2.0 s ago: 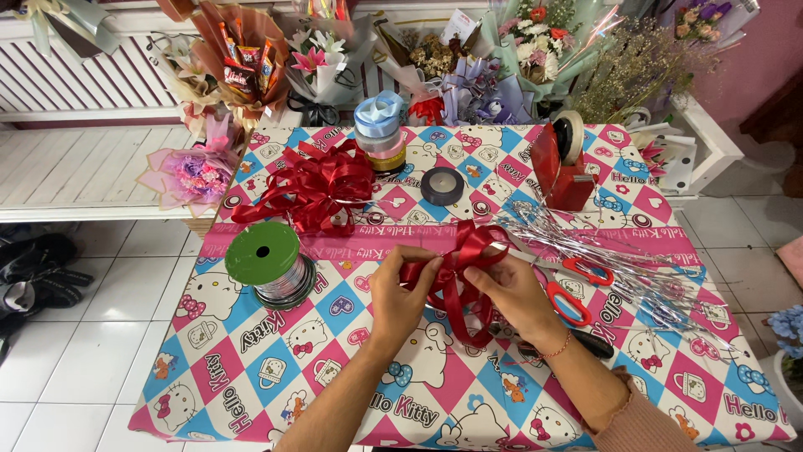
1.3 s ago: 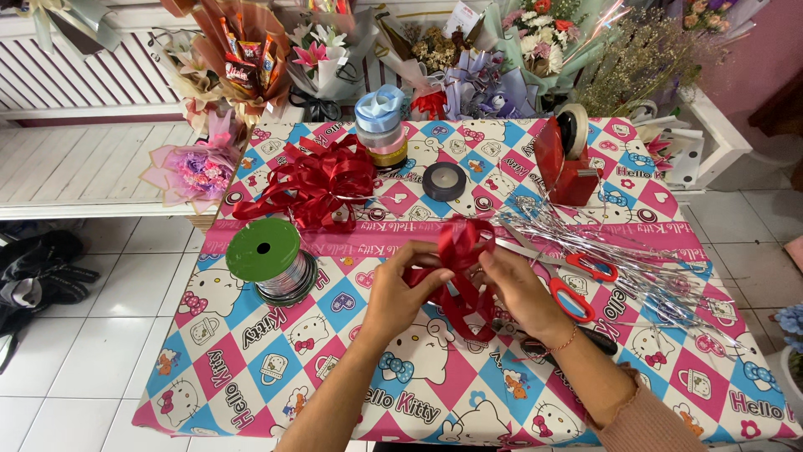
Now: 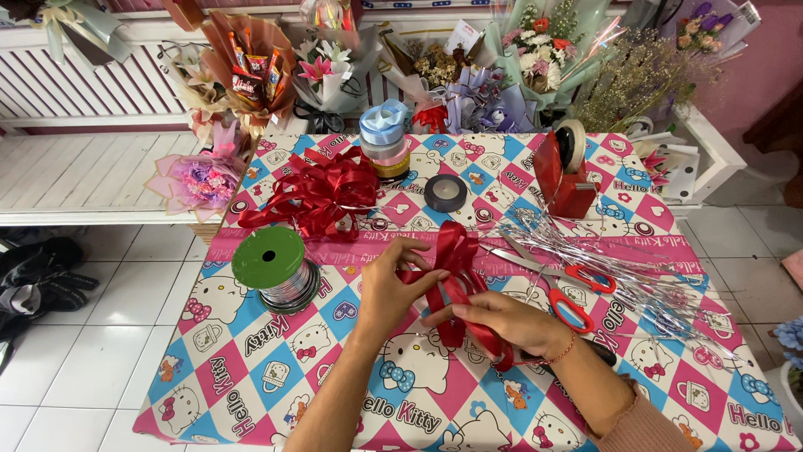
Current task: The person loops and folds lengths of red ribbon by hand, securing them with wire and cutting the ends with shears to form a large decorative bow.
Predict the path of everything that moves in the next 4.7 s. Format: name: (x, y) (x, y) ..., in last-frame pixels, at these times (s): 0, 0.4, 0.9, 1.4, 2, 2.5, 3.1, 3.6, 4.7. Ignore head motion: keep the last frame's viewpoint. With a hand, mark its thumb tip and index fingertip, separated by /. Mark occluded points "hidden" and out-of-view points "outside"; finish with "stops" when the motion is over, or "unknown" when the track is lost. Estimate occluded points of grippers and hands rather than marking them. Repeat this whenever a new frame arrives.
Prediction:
red ribbon bow: (449, 257) (399, 233) (455, 267) (464, 272) (426, 236) (463, 269) (469, 270) (468, 267) (378, 250)
left hand: (446, 273)/(428, 248) (407, 255)/(382, 229) (427, 285)/(435, 260) (419, 265)/(454, 251) (414, 259)/(371, 204) (468, 300)/(442, 260) (480, 321)/(493, 313) (483, 325)/(507, 315) (388, 273)/(399, 219)
right hand: (453, 305)/(441, 328) (463, 312)/(434, 337) (472, 286)/(438, 309) (456, 359)/(420, 360) (500, 268)/(496, 264) (485, 276)/(475, 265) (488, 280)/(484, 267) (496, 265)/(485, 261) (578, 285)/(579, 275)

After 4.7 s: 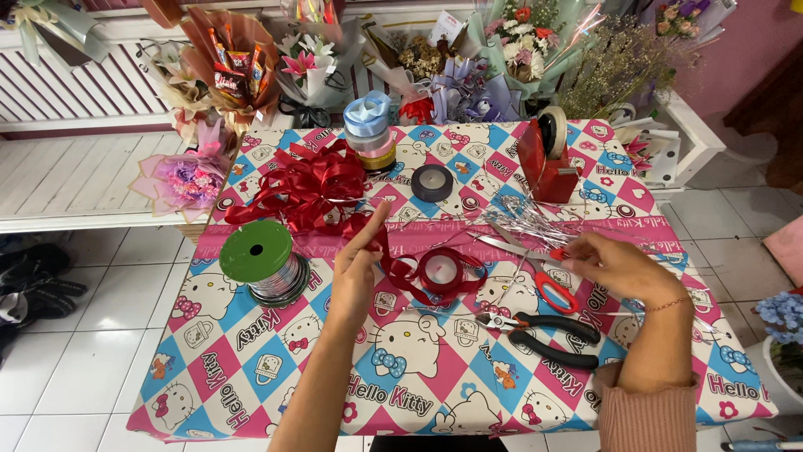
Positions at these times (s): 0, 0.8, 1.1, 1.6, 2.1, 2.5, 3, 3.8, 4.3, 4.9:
red ribbon bow: (366, 236) (382, 238) (378, 239) (404, 265) (408, 265) (410, 265) (408, 265) (320, 136) (319, 160) hidden
red-handled scissors: (537, 264) (580, 252) (722, 209) (537, 309) (516, 314) (505, 321) (527, 308) (603, 312) (604, 330) (536, 317)
left hand: (377, 258)/(386, 204) (396, 256)/(397, 204) (409, 267)/(401, 205) (430, 308)/(454, 249) (440, 313)/(459, 249) (446, 320)/(472, 259) (443, 326)/(459, 251) (376, 183)/(319, 118) (361, 215)/(326, 151) (328, 187)/(314, 170)
right hand: (563, 264)/(565, 255) (600, 282)/(582, 227) (726, 264)/(759, 250) (561, 342)/(543, 329) (536, 337)/(520, 332) (522, 339)/(506, 339) (546, 331)/(490, 299) (595, 329)/(566, 296) (587, 343)/(564, 310) (535, 347)/(537, 299)

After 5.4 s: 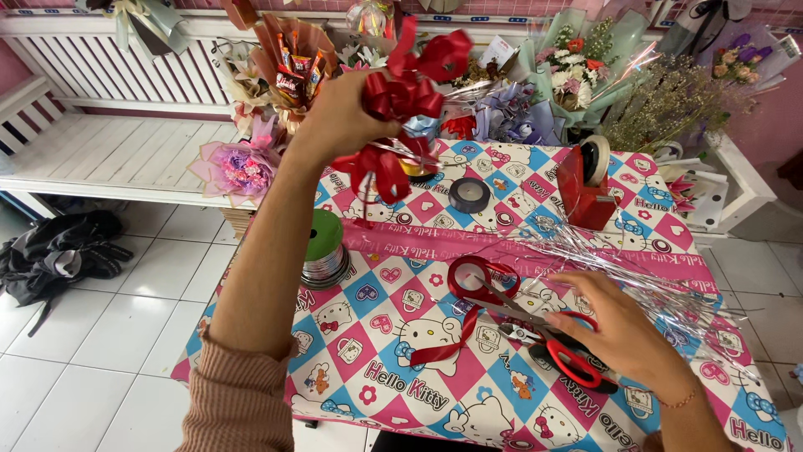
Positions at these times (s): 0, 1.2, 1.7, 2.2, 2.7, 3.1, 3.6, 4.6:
bunch of red ribbon bows: (399, 113) (781, 392) (668, 432) outside stops
roll of red ribbon: (469, 277) (469, 277) (469, 277) (473, 274) (461, 274) (457, 266) (416, 258) (406, 346)
red-handled scissors: (542, 329) (550, 336) (550, 336) (550, 336) (550, 336) (550, 336) (537, 329) (451, 238)
left hand: (397, 134)/(393, 92) (575, 327)/(585, 256) (463, 275)/(466, 252) (474, 292)/(476, 249) (460, 299)/(474, 250) (449, 277)/(457, 221) (415, 249)/(413, 234) (415, 332)/(436, 339)
right hand: (549, 315)/(547, 280) outside/(802, 375) unknown

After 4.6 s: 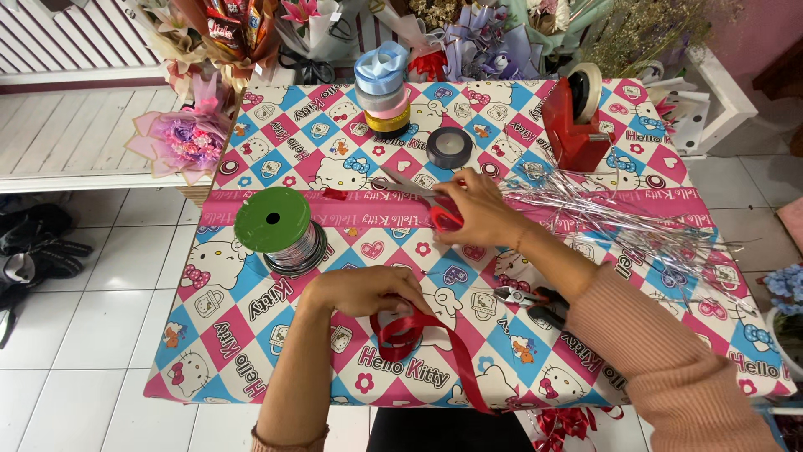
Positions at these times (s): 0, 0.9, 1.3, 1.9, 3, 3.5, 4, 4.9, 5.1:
roll of red ribbon: (397, 326) (408, 325) (409, 325) (410, 326) (413, 307) stops
red-handled scissors: (433, 201) (432, 192) (432, 192) (432, 192) (432, 192) (432, 192) (426, 196) (636, 169) (638, 225)
bundle of silver wire ties: (602, 217) (602, 217) (602, 217) (571, 221) (439, 176) (431, 176) (445, 166) (455, 179) (455, 179)
left hand: (405, 312)/(429, 316) (412, 307)/(441, 314) (413, 306)/(447, 312) (410, 305)/(444, 312) (411, 253)/(433, 239) (407, 231)/(427, 208) (421, 191)/(439, 181) (427, 333)/(437, 235) (424, 347)/(447, 259)
right hand: (434, 242)/(437, 188) (578, 176)/(576, 161) (644, 155)/(650, 152) (576, 236)/(573, 213) (460, 217)/(454, 218) (462, 191)/(464, 182) (442, 206)/(441, 204) (692, 175)/(698, 172) (646, 239)/(663, 243)

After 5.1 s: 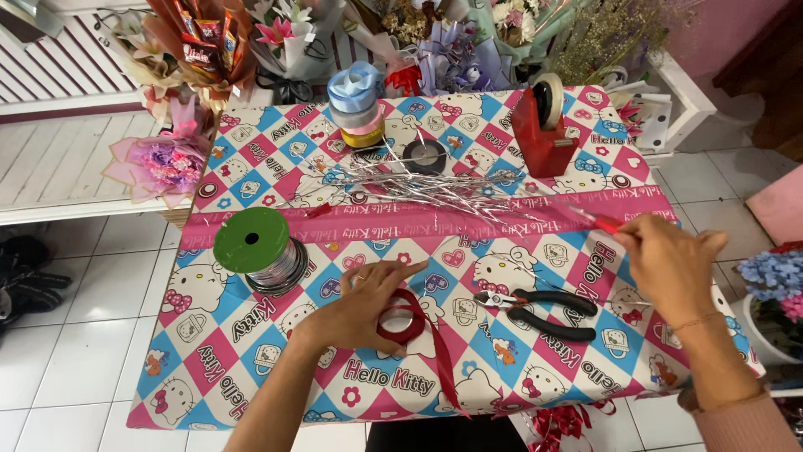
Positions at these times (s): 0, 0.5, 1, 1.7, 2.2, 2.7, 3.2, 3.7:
roll of red ribbon: (399, 318) (392, 302) (391, 302) (401, 304) (391, 299) stops
red-handled scissors: (602, 223) (582, 232) stops
left hand: (406, 355)/(424, 268) (410, 338)/(407, 254) (392, 275)/(386, 266) (433, 290)/(423, 274) (436, 232)/(471, 162) (439, 258)/(435, 213) (334, 195)/(344, 183) (377, 203)/(389, 184)
right hand: (613, 237)/(629, 239) (522, 262)/(525, 261) (444, 259)/(417, 249) (427, 272)/(423, 255) (462, 224)/(474, 197) (524, 213)/(521, 204) (530, 257)/(498, 227) (491, 230)/(468, 243)

